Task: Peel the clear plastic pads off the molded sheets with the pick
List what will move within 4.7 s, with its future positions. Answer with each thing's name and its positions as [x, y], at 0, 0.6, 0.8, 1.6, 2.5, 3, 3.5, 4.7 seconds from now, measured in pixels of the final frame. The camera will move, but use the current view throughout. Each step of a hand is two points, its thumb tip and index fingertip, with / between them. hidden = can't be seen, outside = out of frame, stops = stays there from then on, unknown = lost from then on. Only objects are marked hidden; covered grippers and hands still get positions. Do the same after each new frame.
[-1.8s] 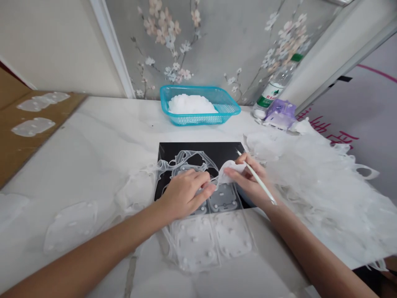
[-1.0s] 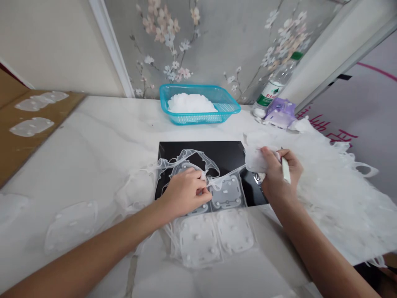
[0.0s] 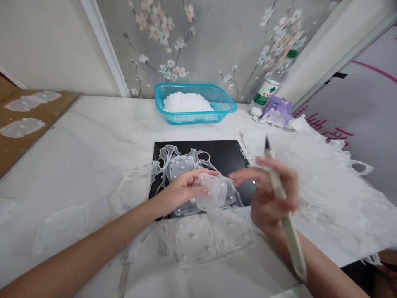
white pick knife: [277, 170] [293, 161] [264, 161] [232, 206] [254, 195] [245, 160] [274, 178] [201, 166]
clear plastic pad: [210, 192] [205, 196] [204, 197] [202, 193] [204, 192] [237, 162] [230, 167] [230, 167]
left hand: [214, 189]/[217, 178] [215, 191]/[217, 176] [215, 192]/[218, 176] [212, 190]/[214, 167] [212, 187]/[205, 166] [185, 189]/[160, 183] [184, 190]/[180, 171] [184, 192]/[179, 168]

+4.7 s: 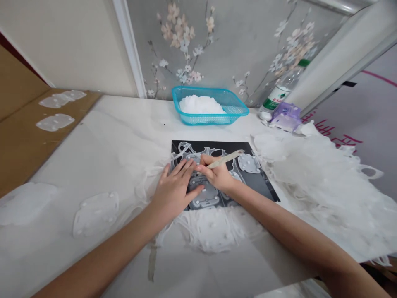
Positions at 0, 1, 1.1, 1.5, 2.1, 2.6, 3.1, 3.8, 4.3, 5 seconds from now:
white pick knife: [222, 161] [224, 159] [224, 159] [224, 156] [227, 158] [227, 157] [226, 159] [228, 149] stops
left hand: [201, 185]/[196, 164] [202, 186]/[196, 164] [202, 186]/[196, 164] [203, 185]/[196, 164] [203, 185]/[196, 163] [202, 184]/[196, 162] [201, 184]/[195, 161] [202, 184]/[196, 162] [202, 185]/[199, 176] [201, 185]/[195, 167]
right hand: [194, 166]/[207, 172] [194, 167]/[208, 173] [194, 167]/[208, 174] [198, 161]/[213, 169] [199, 168]/[217, 169] [202, 174]/[207, 175] [201, 174]/[204, 177] [206, 170]/[212, 170] [206, 169]/[210, 169] [209, 167]/[213, 167]

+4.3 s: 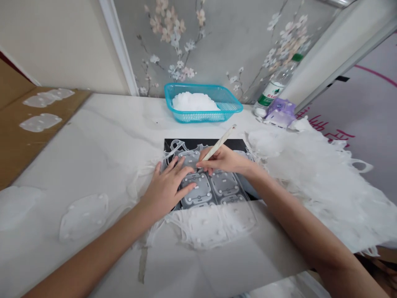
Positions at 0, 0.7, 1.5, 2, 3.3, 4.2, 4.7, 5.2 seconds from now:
white pick knife: [216, 147] [219, 145] [212, 153] [206, 154] [230, 158] [204, 178] [210, 175] [211, 174]
left hand: [195, 184]/[192, 175] [194, 184]/[188, 166] [194, 183]/[189, 164] [194, 183]/[189, 165] [193, 181]/[188, 164] [184, 173]/[176, 173] [188, 171]/[178, 177] [190, 176]/[181, 154]
right hand: [197, 168]/[202, 168] [201, 166]/[206, 166] [188, 169]/[196, 174] [189, 168]/[201, 173] [204, 142]/[196, 145] [188, 166]/[185, 165] [196, 161]/[190, 158] [196, 161]/[191, 157]

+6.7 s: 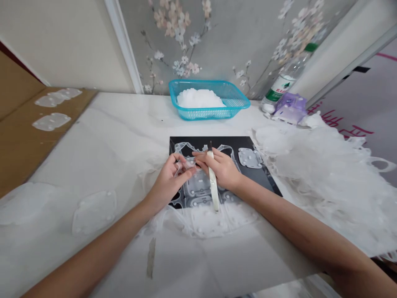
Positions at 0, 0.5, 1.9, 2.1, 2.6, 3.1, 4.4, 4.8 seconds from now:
white pick knife: [213, 178] [212, 178] [214, 173] [218, 167] [208, 177] [210, 178] [216, 167] [214, 172]
clear plastic pad: [190, 162] [191, 163] [197, 159] [205, 154] [198, 156] [198, 159] [208, 152] [204, 152]
left hand: [196, 167]/[185, 165] [197, 170]/[190, 161] [196, 168]/[187, 158] [195, 169]/[187, 158] [188, 170]/[190, 158] [190, 162]/[184, 160] [190, 164]/[186, 167] [190, 165]/[188, 162]
right hand: [199, 163]/[196, 164] [200, 162]/[196, 163] [202, 157]/[196, 156] [211, 145]/[206, 147] [197, 166]/[188, 158] [196, 168]/[193, 163] [204, 151]/[203, 150] [201, 157]/[200, 158]

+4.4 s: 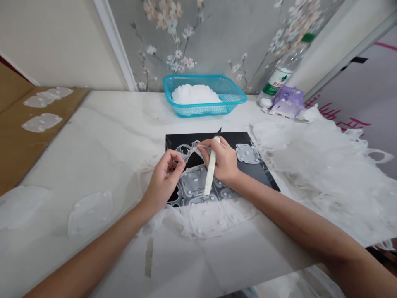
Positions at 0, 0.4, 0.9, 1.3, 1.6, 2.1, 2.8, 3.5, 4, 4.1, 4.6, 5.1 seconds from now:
white pick knife: [212, 164] [211, 169] [206, 179] [208, 174] [222, 154] [221, 159] [217, 175] [223, 162] [229, 159] [228, 159] [227, 162] [216, 174]
clear plastic pad: [203, 150] [199, 150] [194, 160] [198, 155] [208, 146] [204, 150] [205, 159] [209, 154] [212, 150] [212, 151] [214, 150] [210, 157]
left hand: [186, 163]/[182, 165] [186, 163]/[183, 160] [183, 160]/[180, 159] [186, 161]/[180, 164] [184, 165]/[176, 166] [184, 169]/[181, 161] [193, 167]/[191, 166] [184, 165]/[180, 177] [183, 178]/[169, 180] [183, 179]/[169, 181] [183, 159]/[166, 148] [171, 150]/[183, 170]
right hand: [200, 148]/[199, 148] [196, 155]/[196, 156] [190, 169]/[185, 163] [192, 161]/[189, 160] [215, 133]/[215, 139] [210, 138]/[211, 143] [195, 160]/[193, 161] [207, 138]/[209, 149] [214, 133]/[215, 145] [213, 133]/[215, 145] [217, 131]/[218, 142] [198, 157]/[210, 158]

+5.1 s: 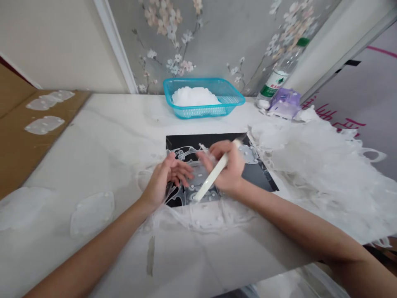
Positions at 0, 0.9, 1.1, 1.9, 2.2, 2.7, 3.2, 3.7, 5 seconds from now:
white pick knife: [215, 173] [231, 170] [232, 177] [241, 156] [237, 160] [238, 162] [234, 164] [212, 188] [224, 171]
clear plastic pad: [210, 157] [193, 165] [186, 166] [185, 163] [186, 163] [185, 163] [185, 164] [184, 164] [186, 157]
left hand: [172, 150]/[183, 170] [203, 174]/[197, 166] [189, 165]/[186, 165] [185, 164]/[183, 153] [185, 164]/[183, 153] [184, 165]/[182, 153] [185, 165]/[182, 154] [185, 165]/[179, 156] [186, 162]/[175, 142]
right hand: [198, 157]/[210, 158] [215, 150]/[207, 148] [215, 158]/[212, 156] [211, 140]/[221, 158] [207, 144]/[218, 160] [207, 145]/[219, 161] [202, 148]/[213, 162] [193, 157]/[198, 166] [200, 146]/[213, 147]

